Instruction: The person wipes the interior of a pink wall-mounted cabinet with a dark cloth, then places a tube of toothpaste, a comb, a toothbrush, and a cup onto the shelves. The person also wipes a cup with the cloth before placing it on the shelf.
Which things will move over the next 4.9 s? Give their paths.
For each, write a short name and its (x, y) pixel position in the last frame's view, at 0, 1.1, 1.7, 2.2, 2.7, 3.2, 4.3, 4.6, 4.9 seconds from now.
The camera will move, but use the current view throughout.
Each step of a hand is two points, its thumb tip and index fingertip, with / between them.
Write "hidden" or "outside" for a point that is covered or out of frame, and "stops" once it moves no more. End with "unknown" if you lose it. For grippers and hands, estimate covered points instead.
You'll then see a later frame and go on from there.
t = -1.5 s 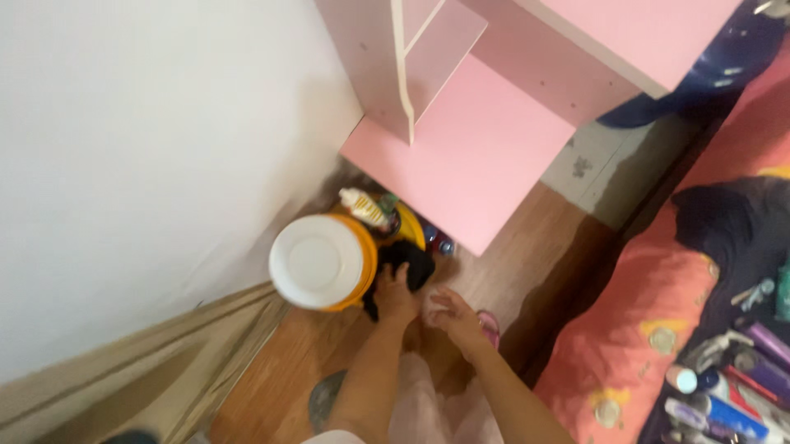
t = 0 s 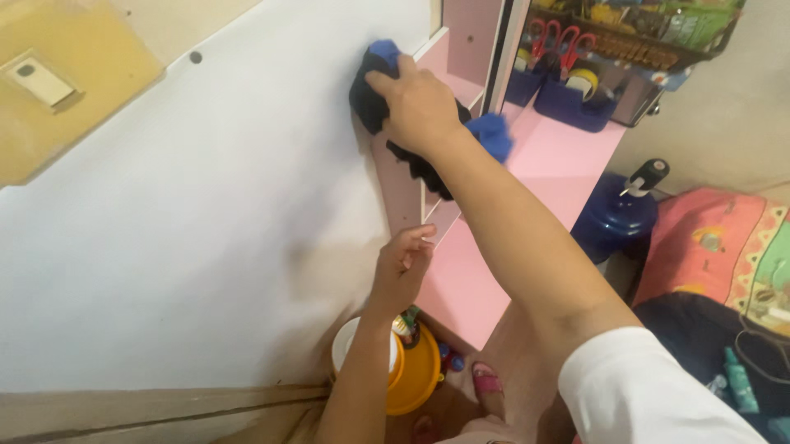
black and blue cloth: (420, 130) (422, 99) (467, 71) (477, 107) (434, 147) (441, 130) (542, 91) (526, 11) (511, 108)
left hand: (428, 251)/(430, 233) (428, 128)/(406, 108) (425, 128)/(404, 109) (426, 128)/(406, 107) (419, 125)/(403, 102) (419, 130)/(403, 109) (485, 112)/(490, 85) (476, 103)/(478, 81) (473, 102)/(480, 80)
right hand: (394, 118)/(369, 76) (430, 95)/(395, 67) (462, 48)/(439, 13) (470, 95)/(454, 68) (435, 136)/(414, 113) (444, 131)/(424, 104) (558, 80)/(555, 43) outside (525, 94)/(543, 75)

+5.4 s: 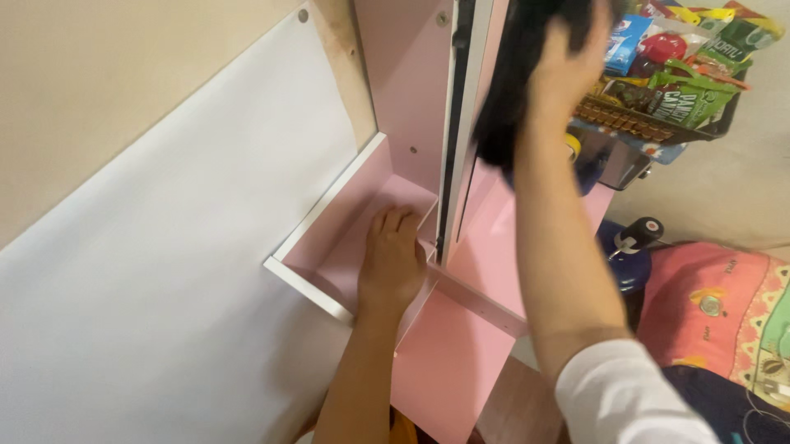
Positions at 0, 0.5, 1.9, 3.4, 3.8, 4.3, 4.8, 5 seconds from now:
black and blue cloth: (513, 80) (463, 253) (499, 163) (526, 232) (553, 224) (538, 290) (529, 278) (493, 258)
left hand: (412, 242)/(419, 215) (407, 241)/(413, 214) (409, 231)/(413, 203) (429, 218)/(425, 183) (426, 217)/(421, 183) (432, 230)/(427, 188) (429, 244)/(425, 198) (426, 241)/(424, 196)
right hand: (556, 28)/(585, 6) (493, 225)/(502, 218) (499, 158)/(518, 137) (480, 226)/(489, 205) (518, 215)/(520, 195) (518, 313)/(517, 286) (535, 285)/(545, 262) (485, 267)/(494, 245)

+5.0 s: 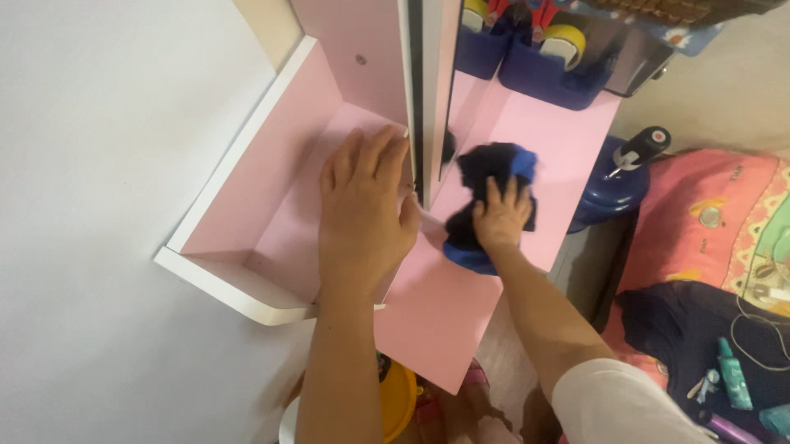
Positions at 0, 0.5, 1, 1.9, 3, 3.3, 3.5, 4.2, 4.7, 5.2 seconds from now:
black and blue cloth: (488, 197) (460, 278) (399, 213) (391, 242) (415, 313) (374, 308) (394, 303) (396, 320) (395, 322) (427, 152)
left hand: (406, 199)/(400, 139) (415, 249)/(422, 231) (356, 307)/(316, 293) (307, 315)/(239, 294) (299, 310)/(236, 287) (299, 314)/(257, 274) (276, 318)/(256, 272) (254, 318)/(263, 251) (249, 319)/(251, 258) (251, 319)/(241, 265)
right hand: (477, 208)/(489, 182) (472, 276)/(454, 252) (376, 240)/(373, 210) (401, 182)/(395, 186) (385, 308)/(364, 285) (363, 280)/(340, 261) (395, 303)/(372, 280) (407, 334)/(389, 309) (398, 340)/(382, 308) (433, 194)/(433, 158)

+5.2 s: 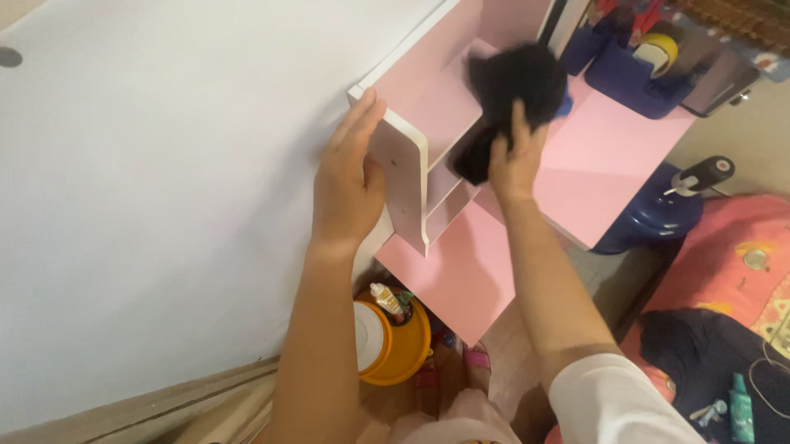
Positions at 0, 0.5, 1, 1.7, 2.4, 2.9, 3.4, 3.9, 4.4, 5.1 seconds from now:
black and blue cloth: (512, 99) (486, 155) (440, 218) (460, 200) (443, 242) (463, 248) (462, 220) (471, 201) (480, 195) (504, 276)
left hand: (364, 159)/(382, 100) (362, 147)/(371, 82) (394, 181)/(350, 144) (423, 211)/(385, 190) (420, 206)/(391, 203) (417, 207)/(400, 199) (419, 206)/(413, 206) (421, 207)/(410, 203) (423, 206)/(388, 197) (448, 246)/(412, 228)
right hand: (504, 141)/(517, 104) (486, 166)/(485, 134) (441, 225)/(425, 201) (486, 166)/(480, 169) (428, 226)/(421, 218) (452, 241)/(449, 241) (431, 233)/(419, 222) (456, 210)/(458, 186) (472, 200)/(468, 185) (491, 264)/(517, 247)

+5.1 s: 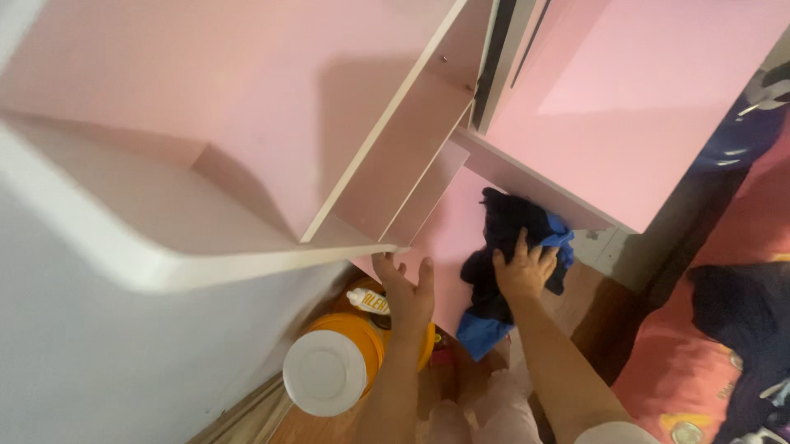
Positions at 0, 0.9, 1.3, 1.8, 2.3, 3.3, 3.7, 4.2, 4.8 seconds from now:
black and blue cloth: (511, 265) (477, 245) (503, 332) (497, 251) (511, 263) (490, 251) (411, 280) (417, 255) (520, 340)
left hand: (429, 261)/(380, 240) (425, 275)/(380, 236) (428, 299)/(392, 256) (444, 331)/(425, 301) (435, 324)/(419, 298) (431, 329)/(429, 304) (426, 356)/(416, 324) (418, 345)/(406, 321) (428, 337)/(419, 319)
right hand: (494, 252)/(525, 226) (423, 246)/(414, 228) (511, 350)/(494, 336) (491, 268)/(484, 246) (512, 279)/(515, 246) (436, 268)/(429, 252) (418, 296)/(402, 279) (390, 257)/(378, 244) (505, 329)/(494, 312)

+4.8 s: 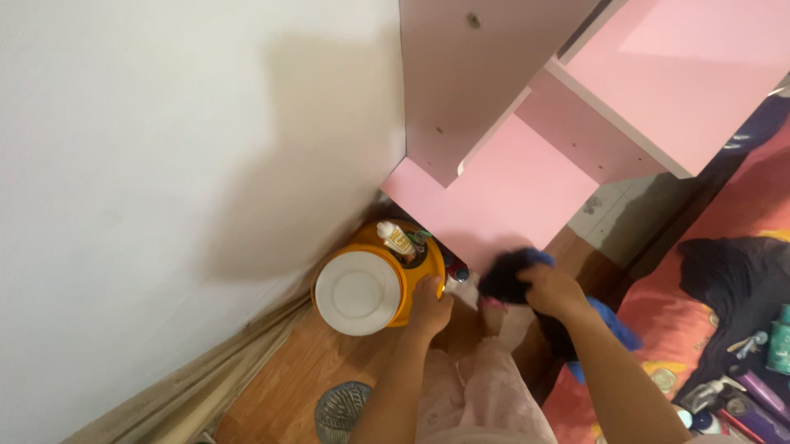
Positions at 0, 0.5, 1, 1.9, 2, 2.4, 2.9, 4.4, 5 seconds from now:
black and blue cloth: (543, 302) (431, 179) (499, 259) (514, 194) (484, 245) (527, 282) (504, 200) (485, 281) (521, 318)
dark cup with toothpaste tube: (405, 243) (405, 243) (405, 243) (405, 243) (405, 243) (405, 243) (405, 243) (405, 243) (382, 244)
left hand: (447, 294)/(439, 277) (442, 299)/(435, 279) (445, 301)/(444, 291) (457, 302)/(449, 281) (453, 291)/(440, 264) (453, 275)/(441, 255) (466, 279)/(458, 253) (436, 289)/(419, 263) (389, 259)/(396, 259)
right hand: (530, 291)/(519, 275) (405, 186)/(397, 172) (483, 274)/(476, 257) (494, 220)/(500, 206) (483, 268)/(478, 259) (538, 290)/(522, 266) (472, 215)/(466, 190) (481, 315)/(468, 302) (538, 330)/(525, 312)

